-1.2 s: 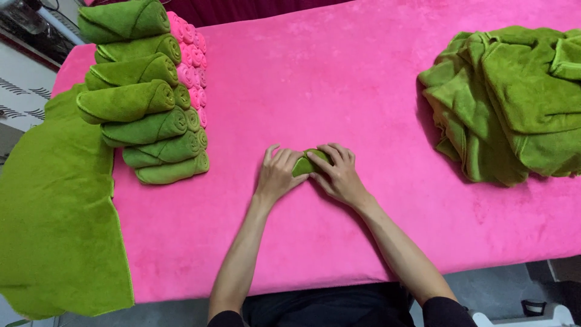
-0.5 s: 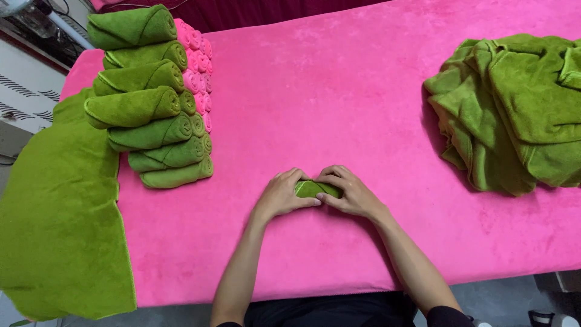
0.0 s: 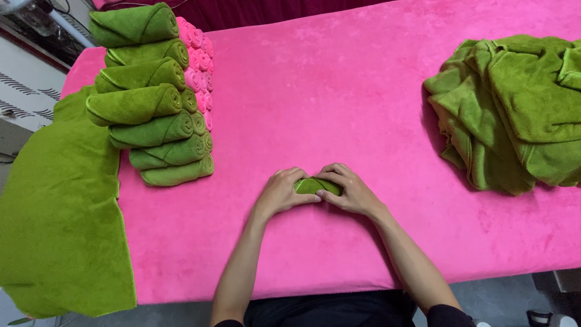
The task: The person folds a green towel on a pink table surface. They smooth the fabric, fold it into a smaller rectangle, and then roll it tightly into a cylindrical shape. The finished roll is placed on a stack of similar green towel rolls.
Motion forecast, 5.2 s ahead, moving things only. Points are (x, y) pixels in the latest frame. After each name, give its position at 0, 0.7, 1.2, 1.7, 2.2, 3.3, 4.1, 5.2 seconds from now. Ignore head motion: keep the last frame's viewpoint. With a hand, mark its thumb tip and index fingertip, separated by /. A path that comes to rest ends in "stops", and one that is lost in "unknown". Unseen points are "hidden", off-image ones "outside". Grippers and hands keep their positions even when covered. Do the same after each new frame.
rolled green towel: (314, 187) (310, 174) (303, 159) (293, 155) (289, 170) (296, 155) (304, 156) (326, 180)
left hand: (317, 202)/(308, 182) (310, 174)/(310, 163) (317, 181)/(313, 144) (291, 155)/(288, 141) (308, 167)/(294, 160) (295, 136)/(278, 121) (326, 152)/(310, 142) (349, 175)/(333, 161)
right hand: (319, 192)/(316, 178) (343, 160)/(341, 150) (348, 161)/(340, 148) (319, 180)/(312, 163) (303, 204)/(306, 171) (314, 175)/(308, 160) (327, 167)/(314, 161) (352, 158)/(322, 159)

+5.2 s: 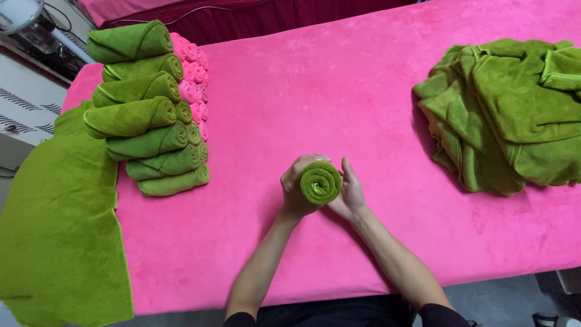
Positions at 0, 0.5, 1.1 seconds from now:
rolled green towel: (319, 183) (293, 160) (280, 159)
left hand: (339, 178)/(323, 164) (303, 160)/(305, 143) (288, 153)/(283, 144)
right hand: (344, 161)/(316, 164) (374, 176)/(395, 141) (294, 172)/(288, 143)

